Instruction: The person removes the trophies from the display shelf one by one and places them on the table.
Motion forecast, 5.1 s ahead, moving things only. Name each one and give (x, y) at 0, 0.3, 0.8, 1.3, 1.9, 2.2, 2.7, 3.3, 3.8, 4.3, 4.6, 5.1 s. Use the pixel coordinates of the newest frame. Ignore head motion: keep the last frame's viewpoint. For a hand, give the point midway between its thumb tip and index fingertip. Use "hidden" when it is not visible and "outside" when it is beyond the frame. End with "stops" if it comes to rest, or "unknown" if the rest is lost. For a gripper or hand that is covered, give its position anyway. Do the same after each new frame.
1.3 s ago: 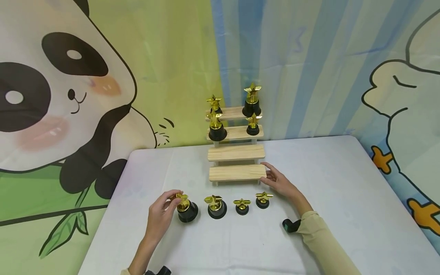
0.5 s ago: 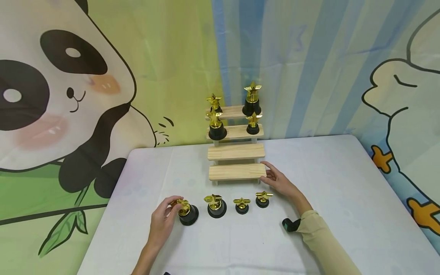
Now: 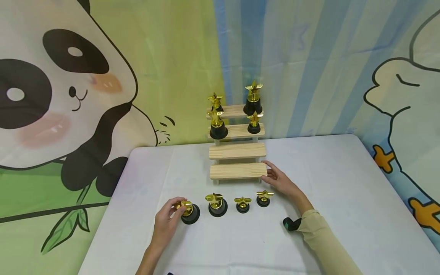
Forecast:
small gold star trophy: (254, 123) (254, 123) (254, 123) (254, 123) (254, 123) (254, 123) (255, 124) (255, 125) (252, 129) (246, 136) (243, 141) (239, 147)
left hand: (183, 205) (183, 205) (179, 174) (240, 121) (255, 108) (255, 110) (256, 114) (255, 116) (252, 120) (246, 128) (243, 134) (238, 141)

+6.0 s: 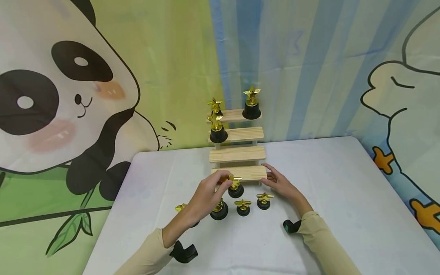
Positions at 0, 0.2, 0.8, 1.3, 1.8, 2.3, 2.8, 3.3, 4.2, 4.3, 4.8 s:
small gold star trophy: (236, 187) (234, 200) (242, 217) (264, 217) stops
left hand: (232, 181) (230, 194) (239, 213) (263, 214) (266, 215) (268, 217) (267, 219) (267, 220) (258, 194) (251, 180) (213, 113)

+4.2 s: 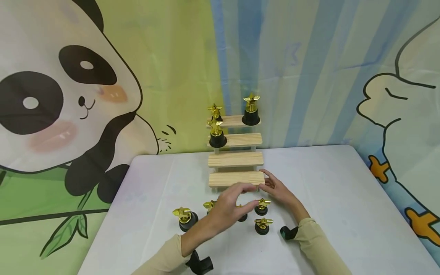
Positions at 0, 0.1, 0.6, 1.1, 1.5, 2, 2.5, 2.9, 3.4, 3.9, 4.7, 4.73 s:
large gold star trophy: (217, 134) (217, 134) (217, 134) (217, 135) (216, 134) (205, 136) (203, 143) (204, 153) (205, 170) (209, 187) (216, 204) (217, 204)
left hand: (256, 197) (249, 183) (214, 118) (216, 121) (214, 121) (202, 123) (200, 129) (200, 140) (201, 159) (207, 177) (215, 196) (216, 197)

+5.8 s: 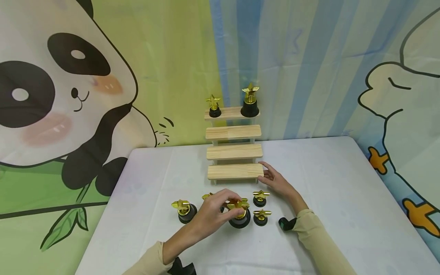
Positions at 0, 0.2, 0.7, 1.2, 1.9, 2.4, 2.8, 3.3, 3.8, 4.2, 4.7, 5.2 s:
large gold star trophy: (239, 213) (241, 217) (241, 225) stops
left hand: (242, 209) (244, 213) (245, 222) (244, 224) (243, 223) (243, 224) (242, 224) (240, 218) (239, 215) (240, 211) (236, 159) (242, 96)

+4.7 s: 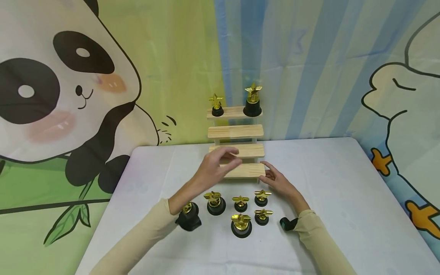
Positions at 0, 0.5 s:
left hand: (238, 158) (245, 95)

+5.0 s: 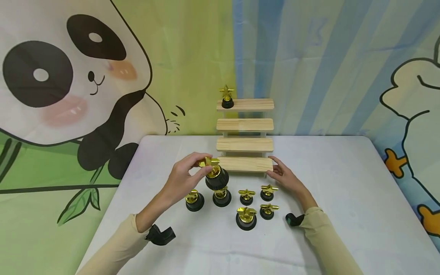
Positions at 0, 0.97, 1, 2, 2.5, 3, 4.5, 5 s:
large gold star trophy: (215, 174) (216, 203) (216, 203) (218, 216) stops
left hand: (210, 165) (213, 195) (213, 196) (216, 212) (217, 214) (218, 215) (197, 117) (214, 84)

